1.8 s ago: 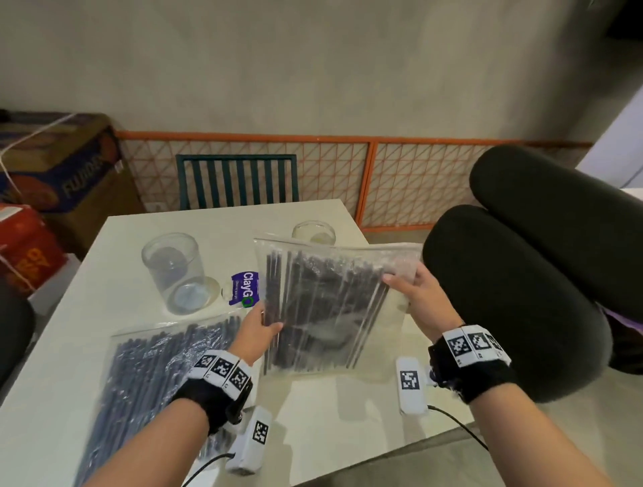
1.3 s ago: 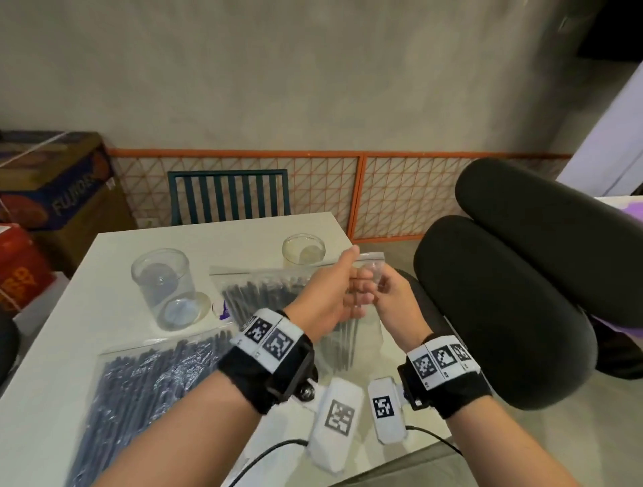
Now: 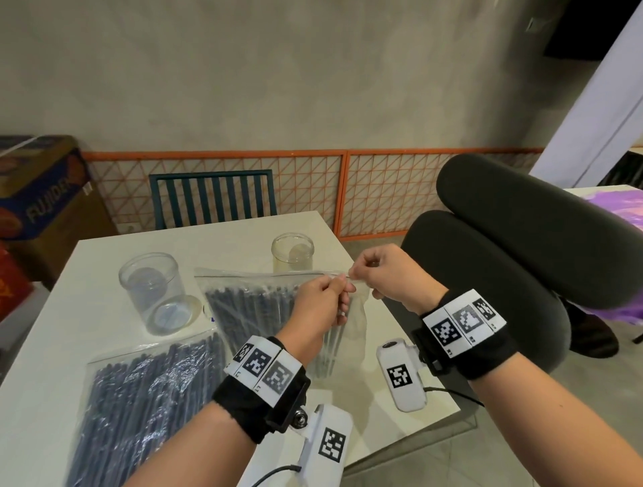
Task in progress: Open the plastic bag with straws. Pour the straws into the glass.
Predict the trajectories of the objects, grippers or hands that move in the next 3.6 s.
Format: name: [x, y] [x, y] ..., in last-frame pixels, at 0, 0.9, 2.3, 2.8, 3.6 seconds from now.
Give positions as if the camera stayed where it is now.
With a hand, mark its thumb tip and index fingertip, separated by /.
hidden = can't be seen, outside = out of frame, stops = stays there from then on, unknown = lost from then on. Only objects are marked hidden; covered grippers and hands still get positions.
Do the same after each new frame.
clear zip plastic bag: [281, 316] [299, 325] [286, 326] [283, 327] [303, 322]
bunch of wrapped black straws: [271, 316] [305, 332] [286, 331] [287, 339] [306, 324]
left hand: [342, 274]/[353, 288] [315, 277]/[328, 287] [254, 268]/[259, 283] [258, 282]/[253, 275] [261, 283]/[268, 298]
right hand: [351, 268]/[352, 280] [334, 252]/[330, 248] [267, 265]/[265, 271] [277, 266]/[274, 275] [336, 287]/[336, 301]

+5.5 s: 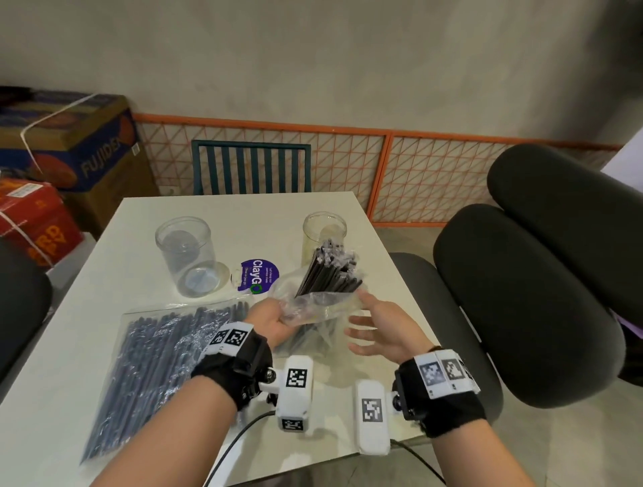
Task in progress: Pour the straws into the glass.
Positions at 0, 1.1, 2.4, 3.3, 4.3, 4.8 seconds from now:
clear zip plastic bag: [320, 316] [317, 318] [314, 191] [323, 136] [323, 128] [321, 91]
bunch of wrapped black straws: [325, 286] [320, 286] [317, 216] [329, 163] [323, 225] [323, 225]
left hand: [284, 309]/[300, 301] [296, 277]/[301, 283] [299, 174]/[320, 189] [323, 172]/[320, 156] [326, 149]/[321, 137] [332, 117]/[335, 111]
right hand: [355, 291]/[350, 307] [350, 291]/[333, 274] [314, 180]/[317, 193] [329, 188]/[339, 162] [333, 195]/[355, 144] [335, 152]/[354, 93]

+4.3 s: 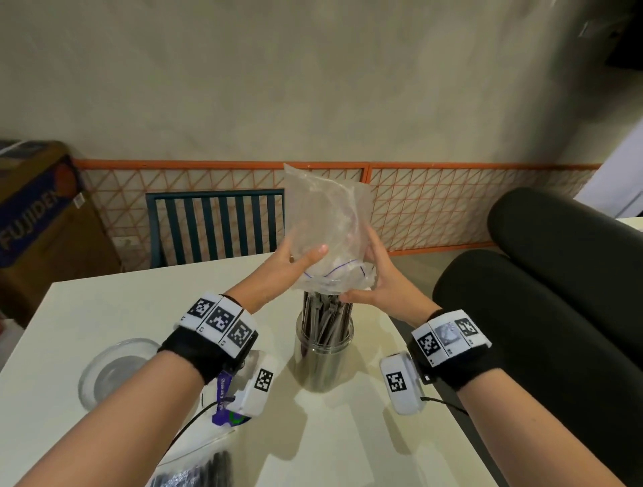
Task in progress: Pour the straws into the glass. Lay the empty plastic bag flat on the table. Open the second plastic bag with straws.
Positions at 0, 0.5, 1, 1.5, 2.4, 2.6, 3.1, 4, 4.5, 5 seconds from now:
clear zip plastic bag: [328, 231] [340, 196] hidden hidden hidden hidden outside hidden hidden hidden
clear zip plastic bag: [191, 470] [191, 470] [191, 470] [191, 470] [191, 470] [191, 470] [191, 470] outside outside outside
bunch of wrapped black straws: [196, 475] [196, 475] [196, 475] [196, 475] [196, 475] [196, 475] [196, 475] outside outside outside
left hand: [329, 247]/[316, 220] [337, 210]/[336, 194] [327, 266]/[359, 272] outside/[385, 477] [278, 428]/[278, 418] [289, 474]/[262, 449] outside/[336, 455] outside outside [154, 454]/outside
right hand: [339, 300]/[361, 225] [342, 253]/[364, 174] [488, 323]/[458, 265] [440, 364]/[429, 342] outside outside outside/[403, 470] outside/[261, 476] outside outside

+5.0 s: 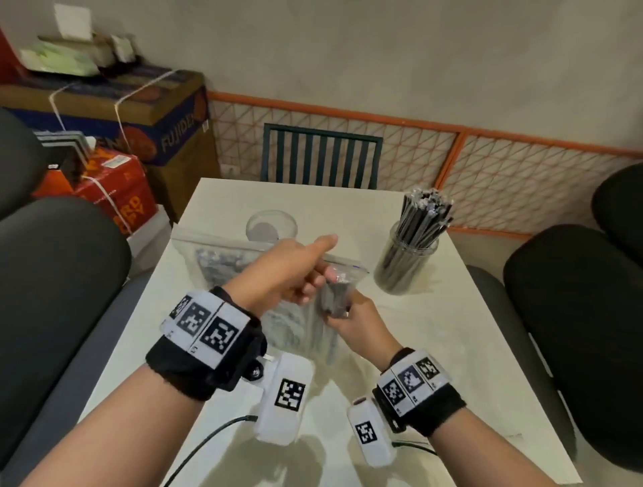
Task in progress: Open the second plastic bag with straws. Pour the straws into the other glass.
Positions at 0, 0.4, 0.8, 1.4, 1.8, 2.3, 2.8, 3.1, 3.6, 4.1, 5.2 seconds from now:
clear zip plastic bag: [276, 306] [289, 305] [302, 302] [312, 307] [319, 316] [313, 314] [314, 319] [305, 323] [338, 299] [329, 299] [340, 297]
bunch of wrapped black straws: [279, 313] [294, 310] [300, 307] [317, 315] [324, 323] [313, 324] [316, 326] [305, 325] [337, 307] [336, 294] [340, 290]
left hand: [334, 235]/[335, 274] [333, 257]/[331, 264] [354, 267]/[351, 281] [323, 246]/[331, 261] [326, 244]/[331, 264] [302, 249]/[306, 265] [259, 296]/[258, 307] [308, 248]/[304, 224] [310, 238]/[309, 258] [275, 301]/[284, 309] [284, 286]/[289, 287]
right hand: [324, 313]/[324, 293] [324, 317]/[327, 271] [369, 255]/[368, 265] [350, 249]/[349, 260] [327, 242]/[322, 247] [308, 241]/[307, 245] [351, 222]/[344, 229] [312, 230]/[308, 237] [375, 256]/[370, 268] [347, 272]/[355, 274] [376, 262]/[368, 275]

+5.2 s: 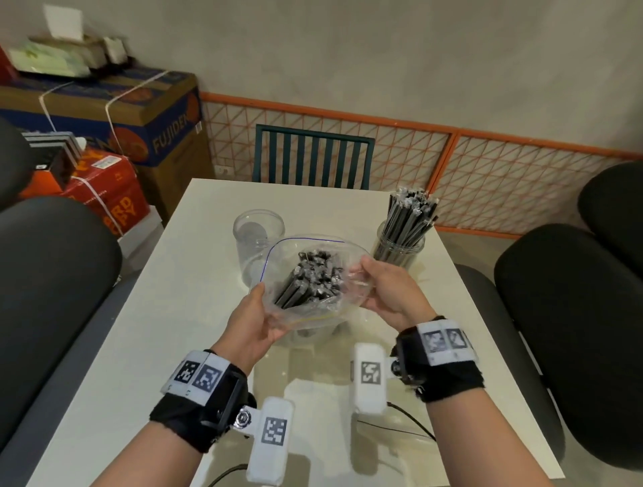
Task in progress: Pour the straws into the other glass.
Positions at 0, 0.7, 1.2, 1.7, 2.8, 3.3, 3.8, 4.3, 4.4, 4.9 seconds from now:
clear zip plastic bag: [311, 291] [312, 307] [311, 320] [309, 328] [262, 221] [247, 105] [253, 152] [255, 174] [246, 174] [243, 167]
bunch of wrapped black straws: [311, 284] [313, 288] [313, 289] [315, 302] [268, 268] [256, 127] [263, 174] [264, 195] [258, 195] [253, 230]
left hand: [268, 284]/[274, 285] [273, 276]/[278, 294] [277, 313]/[289, 304] [260, 309]/[269, 315] [288, 265]/[300, 251] [257, 151]/[225, 111] [260, 172]/[242, 154] [251, 201]/[252, 170] [245, 184]/[247, 155] [246, 164]/[225, 115]
right hand: [359, 259]/[351, 273] [343, 269]/[339, 277] [323, 303]/[320, 300] [335, 302]/[328, 308] [291, 245]/[268, 256] [239, 145]/[273, 103] [250, 178]/[271, 149] [262, 201]/[279, 161] [259, 198]/[287, 154] [265, 190]/[302, 130]

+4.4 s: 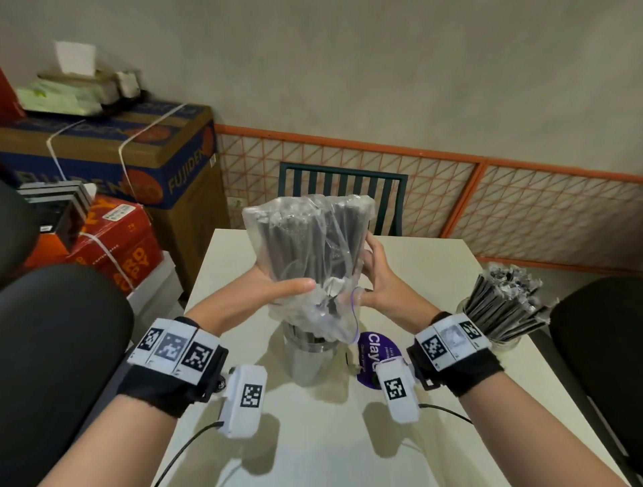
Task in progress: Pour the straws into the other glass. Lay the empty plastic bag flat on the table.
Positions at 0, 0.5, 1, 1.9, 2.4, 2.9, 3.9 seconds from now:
clear zip plastic bag: [313, 266] [314, 264] [312, 181] [619, 457] outside outside outside
bunch of wrapped black straws: [313, 276] [309, 322] stops
left hand: [318, 287]/[316, 244] [326, 269]/[291, 197] [291, 173]/[301, 179] outside outside/[608, 476] [578, 469]/[579, 455] outside/[523, 482]
right hand: [332, 300]/[355, 230] [342, 291]/[384, 209] [403, 222]/[403, 191] outside outside outside outside/[539, 482]

